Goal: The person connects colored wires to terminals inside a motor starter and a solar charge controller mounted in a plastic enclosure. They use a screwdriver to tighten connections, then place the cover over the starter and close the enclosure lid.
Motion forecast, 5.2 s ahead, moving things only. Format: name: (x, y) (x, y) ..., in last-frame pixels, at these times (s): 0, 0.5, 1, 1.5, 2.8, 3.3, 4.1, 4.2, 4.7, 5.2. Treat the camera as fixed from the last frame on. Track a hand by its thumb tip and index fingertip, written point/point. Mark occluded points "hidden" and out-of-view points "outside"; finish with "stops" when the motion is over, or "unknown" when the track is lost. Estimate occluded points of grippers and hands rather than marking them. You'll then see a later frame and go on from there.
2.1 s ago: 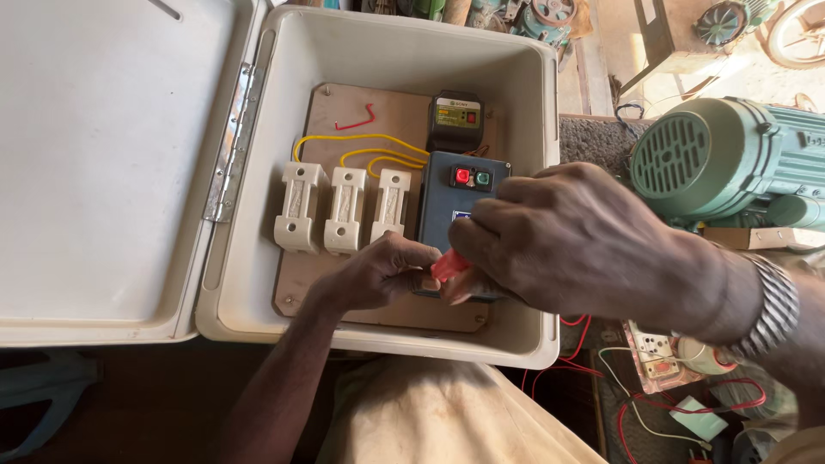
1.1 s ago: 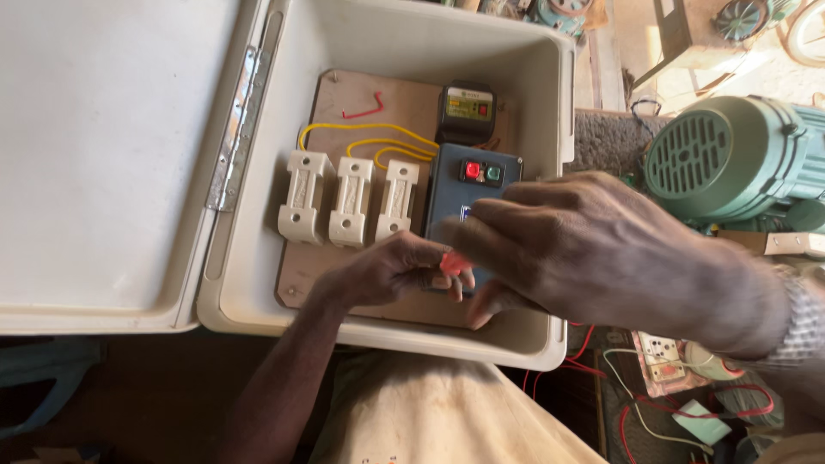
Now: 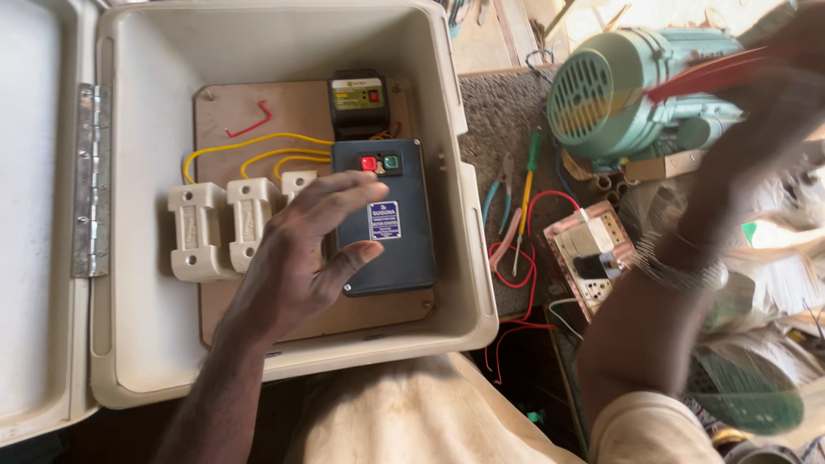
red-handled screwdriver: (709, 75) (455, 146) hidden hidden hidden hidden hidden hidden hidden hidden
teal-handled cutting pliers: (501, 191) (501, 191) (515, 180) hidden (553, 164) (541, 177) (539, 184) (530, 185) (551, 191) (548, 195)
short red wire: (254, 125) (254, 125) (254, 125) (245, 126) (465, 97) (503, 118) (494, 130) (496, 132) (501, 112) (515, 124)
left hand: (384, 248)/(382, 189) (401, 264)/(411, 220) (391, 238)/(393, 211) (225, 134)/(222, 126) (459, 83)/(458, 100) (501, 108)/(503, 119) (490, 118)/(488, 134) (490, 122)/(489, 136) (489, 76)/(502, 81) (504, 86)/(515, 93)
right hand: (708, 73)/(671, 64) (503, 154)/(506, 157) (495, 212)/(505, 203) (481, 188)/(509, 186) (514, 202)/(509, 185) (509, 228)/(503, 175) (506, 208)/(496, 187) (500, 204)/(498, 199) (507, 218)/(498, 193) (501, 215)/(496, 186)

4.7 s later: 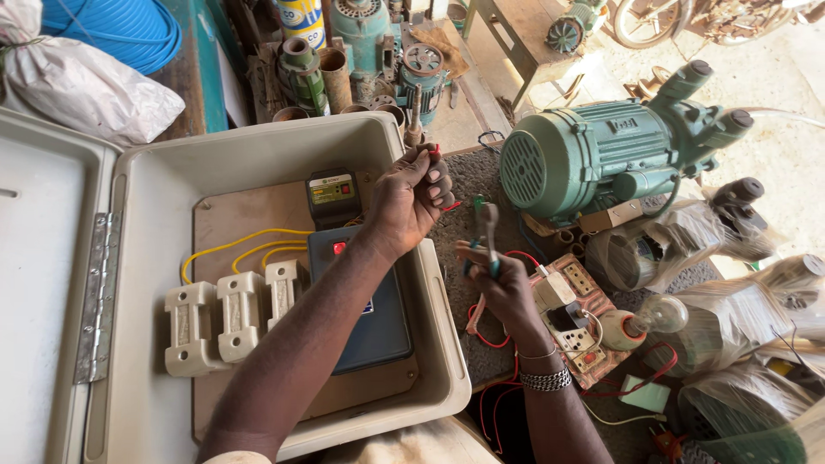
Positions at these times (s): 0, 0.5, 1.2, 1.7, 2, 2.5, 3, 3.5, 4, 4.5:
teal-handled cutting pliers: (489, 242) (476, 246) (523, 224) (537, 211) (537, 216) (548, 189) (540, 204) (474, 244) (473, 249) (473, 252)
short red wire: (441, 180) (458, 188) (469, 212) (484, 229) (460, 204) (476, 208) (464, 200) (456, 212) (449, 227) (450, 228)
left hand: (424, 154)/(434, 157) (440, 160)/(450, 165) (464, 184)/(473, 183) (464, 247)/(476, 237) (435, 179)/(435, 173) (435, 197)/(451, 200) (459, 219)/(459, 209) (456, 225)/(459, 196) (455, 241)/(477, 206) (457, 245)/(480, 205)
right hand: (470, 271)/(460, 249) (458, 268)/(452, 243) (484, 237)/(483, 220) (510, 213)/(503, 215) (498, 222)/(498, 226) (511, 195)/(509, 199) (504, 234)/(502, 207) (481, 283)/(452, 237) (462, 270)/(460, 259) (464, 279)/(452, 248)

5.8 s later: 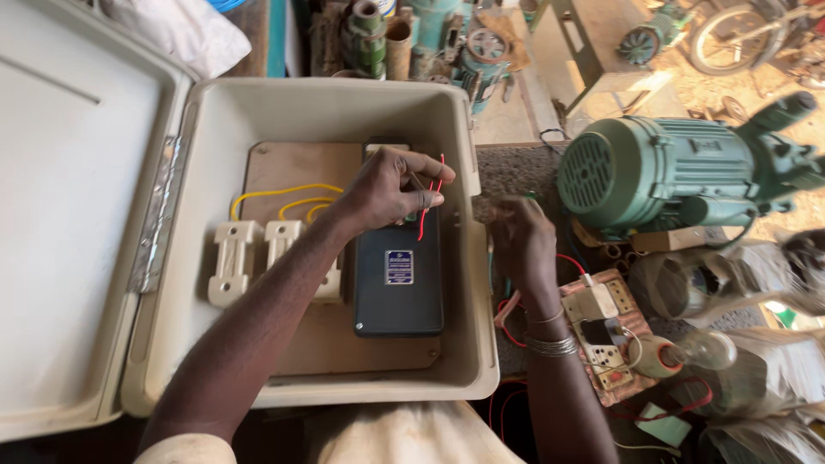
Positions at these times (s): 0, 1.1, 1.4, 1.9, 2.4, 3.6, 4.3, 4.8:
short red wire: (441, 178) (414, 118) (407, 128) (397, 144) (387, 160) (405, 180) hidden hidden
short red wire offcut: (424, 217) (319, 193) (301, 189) stops
left hand: (439, 199)/(450, 175) (348, 174)/(348, 172) (389, 199)/(393, 188) (381, 204)/(399, 195) (391, 205)/(388, 204) (397, 195)/(400, 188) (407, 198)/(394, 190) (409, 198)/(402, 193)
right hand: (489, 215)/(496, 208) (408, 124)/(407, 114) (400, 144)/(400, 140) (406, 184)/(412, 183) (387, 165)/(384, 156) (411, 182)/(404, 178) (408, 177)/(412, 180) (408, 179)/(412, 182)

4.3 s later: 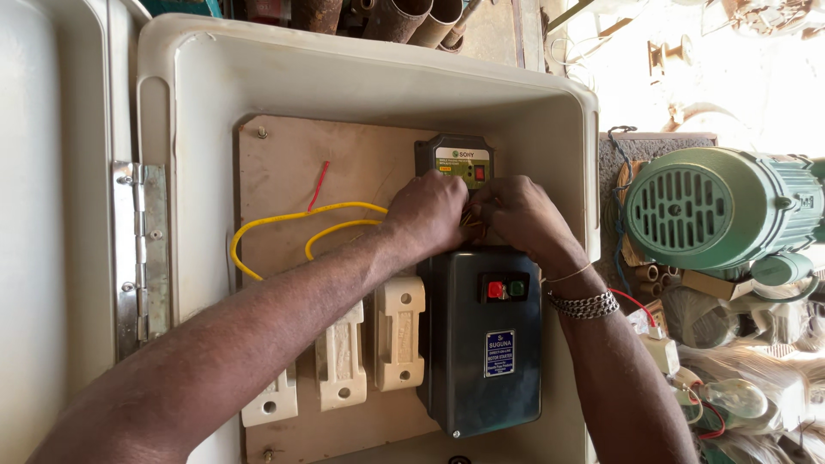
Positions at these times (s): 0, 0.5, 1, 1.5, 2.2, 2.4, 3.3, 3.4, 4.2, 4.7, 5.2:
short red wire: hidden hidden hidden (474, 223) (471, 225) (470, 225) (505, 190) (497, 189) (474, 222) stops
left hand: (471, 231)/(448, 211) (473, 232)/(458, 217) (454, 229)/(456, 218) (460, 235)/(461, 223) (452, 229)/(460, 212) (449, 236)/(471, 221) (451, 229)/(444, 224) (451, 231)/(447, 226) (451, 230)/(445, 222) (456, 230)/(448, 212) (451, 235)/(441, 218)
right hand: (479, 208)/(476, 205) (476, 208)/(474, 206) (480, 221)/(475, 210) (479, 221)/(483, 222) (474, 227)/(485, 225) (470, 229)/(486, 224) (495, 197)/(491, 187) (501, 202)/(490, 181) (478, 208)/(477, 203) (472, 217)/(469, 205) (480, 235)/(468, 218)

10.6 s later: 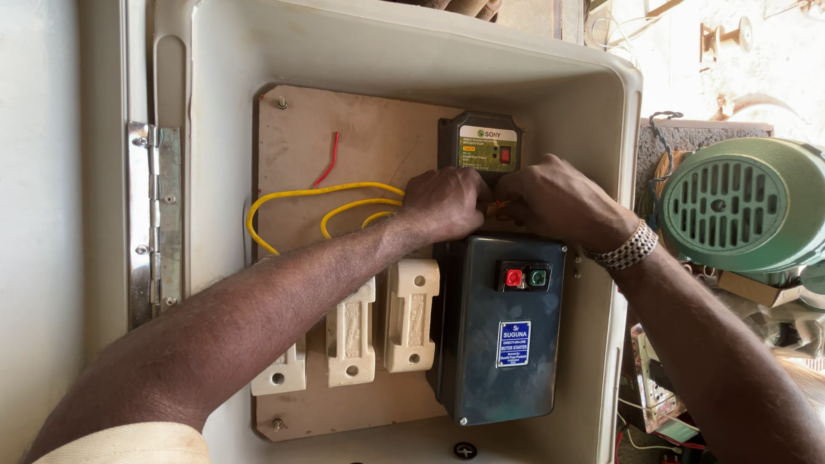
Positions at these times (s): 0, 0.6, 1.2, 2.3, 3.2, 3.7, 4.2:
short red wire: (499, 205) (489, 212) (477, 220) hidden hidden hidden hidden
short red wire offcut: (331, 161) (331, 161) (331, 161) hidden (406, 137) (398, 134) (437, 127)
left hand: (471, 215)/(480, 208) (478, 214)/(471, 200) (464, 119)/(467, 121) (334, 80)/(317, 80) (397, 115)/(401, 122) (382, 109)/(392, 121) (379, 219)/(387, 193)
right hand: (502, 206)/(499, 202) (498, 205)/(501, 204) (489, 224)/(483, 222) (364, 151)/(349, 142) (429, 147)/(409, 131) (420, 145)/(406, 140) (433, 121)/(426, 80)

